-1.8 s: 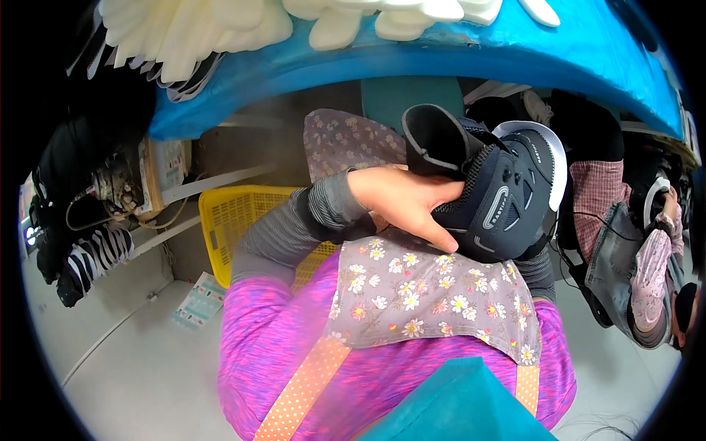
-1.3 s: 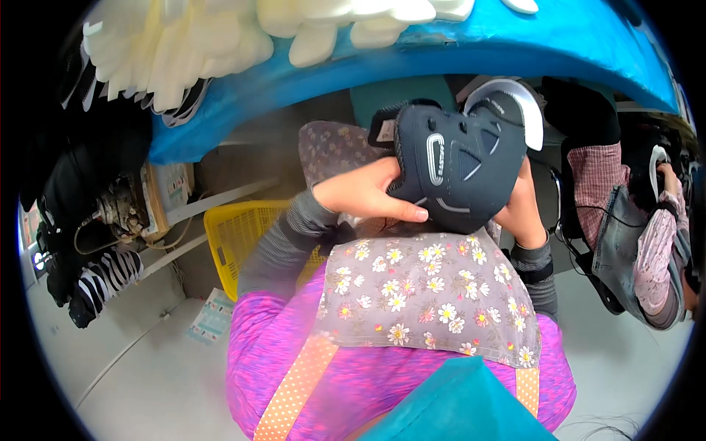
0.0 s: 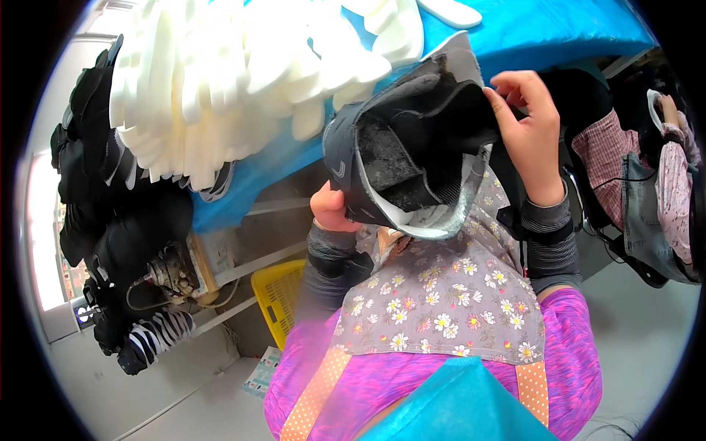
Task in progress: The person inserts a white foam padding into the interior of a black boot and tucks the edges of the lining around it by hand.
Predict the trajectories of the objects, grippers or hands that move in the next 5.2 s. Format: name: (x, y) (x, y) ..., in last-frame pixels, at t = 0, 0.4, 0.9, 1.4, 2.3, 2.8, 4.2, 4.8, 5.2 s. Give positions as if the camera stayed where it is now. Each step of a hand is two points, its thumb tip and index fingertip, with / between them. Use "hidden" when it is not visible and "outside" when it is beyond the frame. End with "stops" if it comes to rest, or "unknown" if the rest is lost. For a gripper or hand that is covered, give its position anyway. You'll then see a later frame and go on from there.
black boot upper: (406, 143) (399, 151) (424, 169) (398, 146) (424, 149) (426, 144) (473, 212) stops
left hand: (330, 193)/(362, 157) (344, 199)/(380, 152) (346, 203)/(386, 162) (339, 195)/(376, 149) (388, 192)/(418, 159) (385, 183)/(418, 154) (456, 177)/(457, 173) (450, 176)/(451, 171) (455, 171)/(453, 167)
right hand: (486, 97)/(493, 88) (441, 159)/(436, 149) (471, 121)/(477, 107) (432, 175)/(441, 160) (449, 134)/(454, 144) (444, 167)/(455, 170) (473, 206)/(471, 208) (480, 206)/(474, 203) (479, 211)/(476, 203)

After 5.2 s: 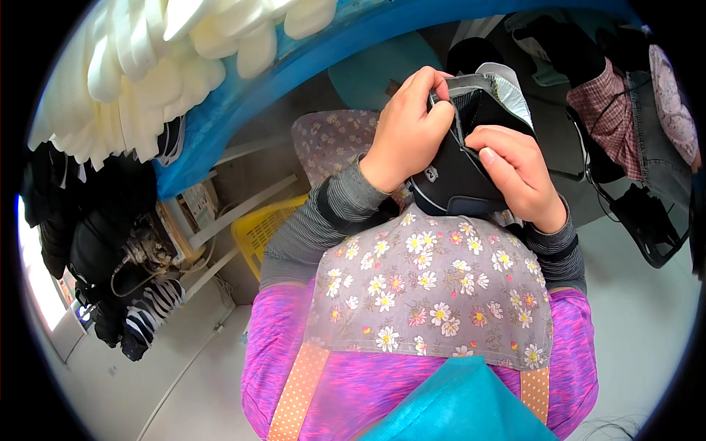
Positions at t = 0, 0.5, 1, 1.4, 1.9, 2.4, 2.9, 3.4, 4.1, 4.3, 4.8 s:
black boot upper: (463, 152) (485, 78) (459, 143) (467, 146) (462, 151) (462, 151) (465, 149) (460, 157) (463, 155) (465, 154) (460, 159)
left hand: (443, 103)/(439, 98) (474, 102)/(447, 41) (435, 144)/(442, 94) (424, 143)/(436, 98) (423, 146)/(436, 103) (422, 143)/(439, 105) (428, 141)/(440, 108) (424, 142)/(441, 111) (433, 130)/(444, 102) (427, 129)/(449, 104) (443, 131)/(452, 116)
right hand: (475, 157)/(472, 146) (469, 104)/(468, 98) (471, 131)/(469, 117) (452, 147)/(461, 144) (443, 130)/(453, 126) (442, 128)/(455, 125) (462, 156)/(469, 155) (463, 135)/(471, 133) (460, 150)/(473, 151) (455, 159)/(463, 159) (464, 132)/(476, 139)

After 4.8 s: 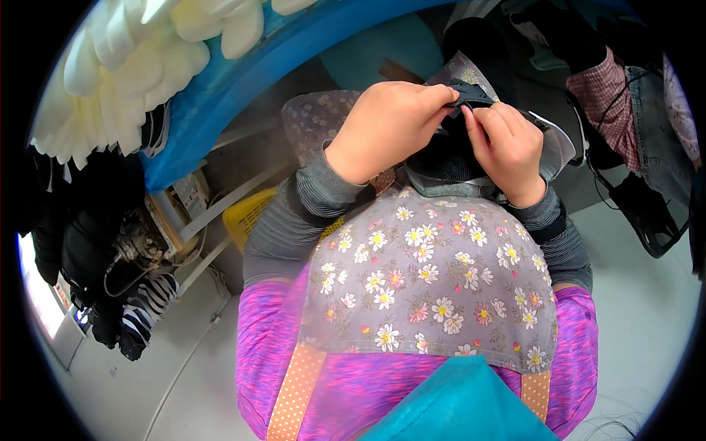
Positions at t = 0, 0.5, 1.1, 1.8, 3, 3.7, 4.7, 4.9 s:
black boot upper: (463, 141) (461, 142) (462, 140) (462, 139) (458, 137) (468, 130) (507, 102) (527, 69)
left hand: (445, 111)/(455, 96) (442, 106)/(447, 93) (446, 106)/(464, 93) (455, 101)/(451, 89) (462, 101)/(445, 87) (480, 89)/(467, 73) (519, 70)/(486, 57) outside
right hand: (468, 113)/(481, 121) (465, 109)/(481, 116) (468, 139)/(483, 144) (485, 122)/(494, 112) (491, 107)/(503, 99) (502, 87)/(516, 88) (565, 54)/(581, 66) unknown

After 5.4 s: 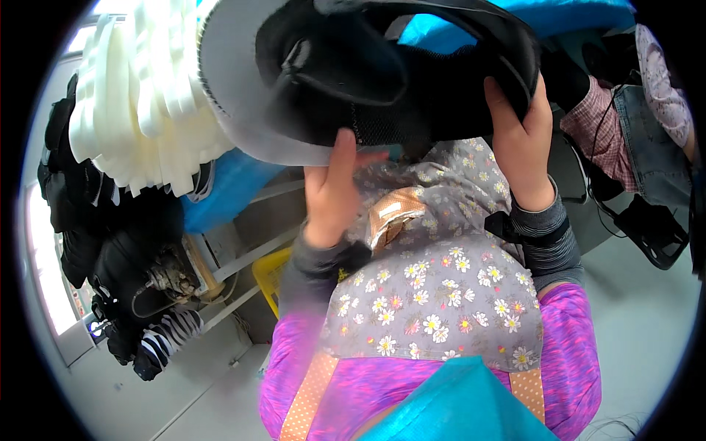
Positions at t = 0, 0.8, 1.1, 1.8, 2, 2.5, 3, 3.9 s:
black boot upper: (364, 77) (332, 253) (360, 247) (340, 238) (344, 238) (352, 239) stops
left hand: (333, 145)/(319, 105) (337, 238)/(325, 238) (336, 216)/(319, 219) (368, 230)/(354, 228) (363, 229)/(350, 228) (358, 214)/(344, 217) stops
right hand: (489, 82)/(508, 38) (359, 208)/(354, 201) (371, 211)/(376, 204) (382, 208)/(371, 193) (380, 209)/(368, 195) (370, 210)/(368, 196) (371, 207)/(368, 195) (372, 210)/(355, 197)

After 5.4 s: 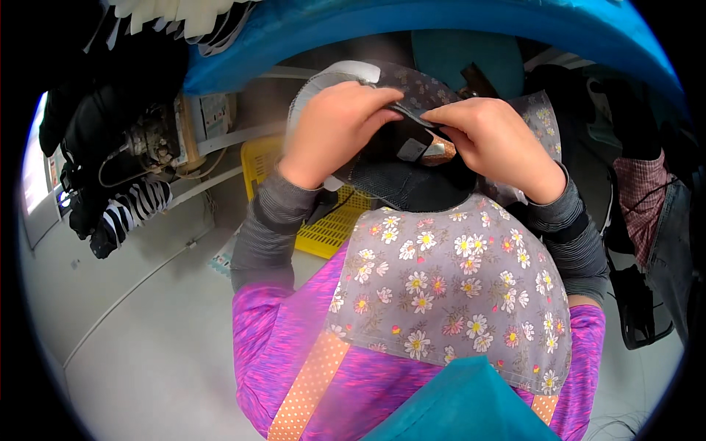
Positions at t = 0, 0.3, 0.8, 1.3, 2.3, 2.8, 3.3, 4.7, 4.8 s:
black boot upper: (397, 149) (400, 143) (383, 134) (378, 139) (378, 127) (373, 117) (367, 69) (271, 173) (257, 169)
left hand: (390, 114)/(387, 100) (392, 104)/(383, 94) (347, 98)/(330, 92) (337, 94)/(314, 96) (298, 82)/(283, 85) (294, 61)/(281, 52) (233, 46)/outside (297, 14)/(338, 6) (299, 15)/(339, 9)
right hand: (448, 131)/(434, 119) (407, 108)/(422, 106) (414, 103)/(414, 94) (416, 120)/(415, 103) (430, 108)/(441, 105) (431, 115)/(432, 106) (429, 44)/(447, 27) (409, 76)/(454, 28) (409, 80)/(454, 31)

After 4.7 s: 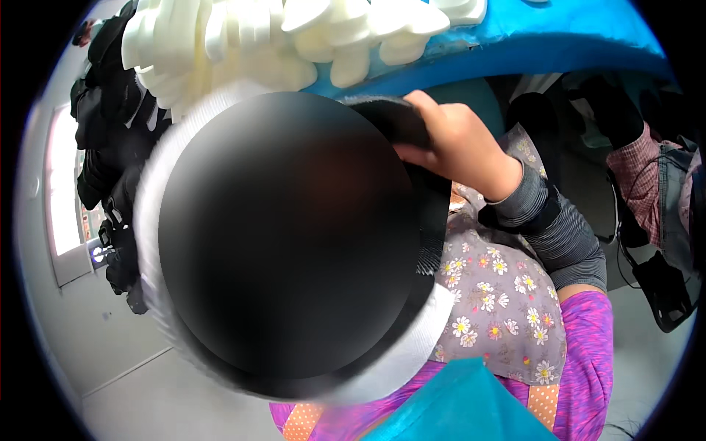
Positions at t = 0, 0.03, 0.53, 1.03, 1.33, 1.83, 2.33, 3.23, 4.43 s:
black boot upper: (298, 243) (288, 240) (297, 241) (389, 214) (464, 139) (553, 196) (526, 150) (540, 155) (554, 199)
left hand: (297, 123)/(326, 107) (298, 123)/(327, 109) (294, 139)/(342, 105) (344, 143)/(363, 107) (400, 121)/(397, 91) (476, 182)/(451, 161) (494, 231)/(473, 215) (453, 134)/(428, 126) (484, 142)/(465, 128)
right hand: (380, 159)/(402, 113) (380, 162)/(402, 117) (384, 150)/(414, 128) (428, 94)/(425, 77) (412, 67)/outside (539, 89)/(514, 71) (469, 102)/(466, 125) (513, 103)/(505, 110) (541, 116)/(521, 99)

